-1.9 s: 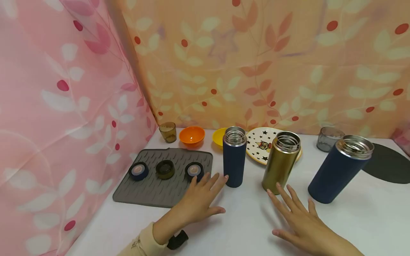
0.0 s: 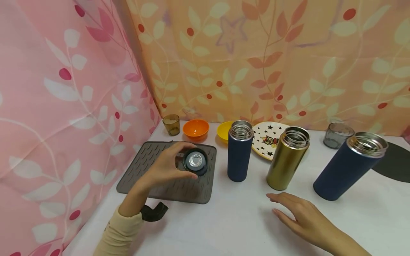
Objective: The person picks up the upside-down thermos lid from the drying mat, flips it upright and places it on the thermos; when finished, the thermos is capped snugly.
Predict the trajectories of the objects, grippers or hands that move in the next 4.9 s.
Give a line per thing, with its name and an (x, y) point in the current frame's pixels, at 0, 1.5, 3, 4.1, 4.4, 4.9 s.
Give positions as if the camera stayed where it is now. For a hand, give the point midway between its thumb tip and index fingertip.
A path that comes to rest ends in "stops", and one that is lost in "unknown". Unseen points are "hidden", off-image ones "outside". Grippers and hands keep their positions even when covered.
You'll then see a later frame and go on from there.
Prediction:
navy blue thermos lid: (195, 161) (257, 165) (242, 122) (243, 125) stops
left hand: (196, 163) (244, 166) (238, 123) stops
right hand: (269, 205) (262, 158) (242, 146) stops

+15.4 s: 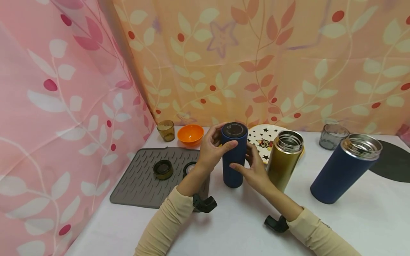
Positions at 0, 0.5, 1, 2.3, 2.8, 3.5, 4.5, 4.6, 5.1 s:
gold thermos lid: (163, 169) (163, 169) (163, 169) hidden (163, 169) (162, 168) (246, 163) (248, 163) (249, 162)
left hand: (231, 132) (233, 134) (233, 135) (187, 146) (158, 167) (159, 166) (241, 163) stops
right hand: (235, 153) (236, 154) (235, 153) (236, 152) (236, 152) (236, 152) (256, 161) (257, 161) (259, 159)

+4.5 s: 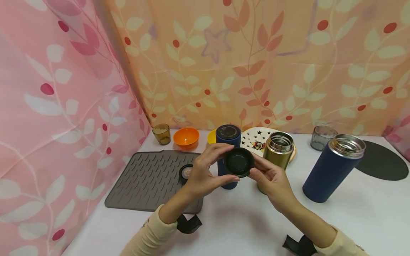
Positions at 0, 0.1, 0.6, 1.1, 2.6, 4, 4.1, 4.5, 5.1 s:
gold thermos lid: (239, 162) (241, 162) (242, 161) (245, 161) (284, 136) stops
left hand: (235, 163) (234, 159) (233, 161) (238, 159) (280, 132) (278, 135) (281, 136) (279, 136) (283, 137)
right hand: (249, 161) (250, 161) (252, 159) (255, 160) (281, 159) stops

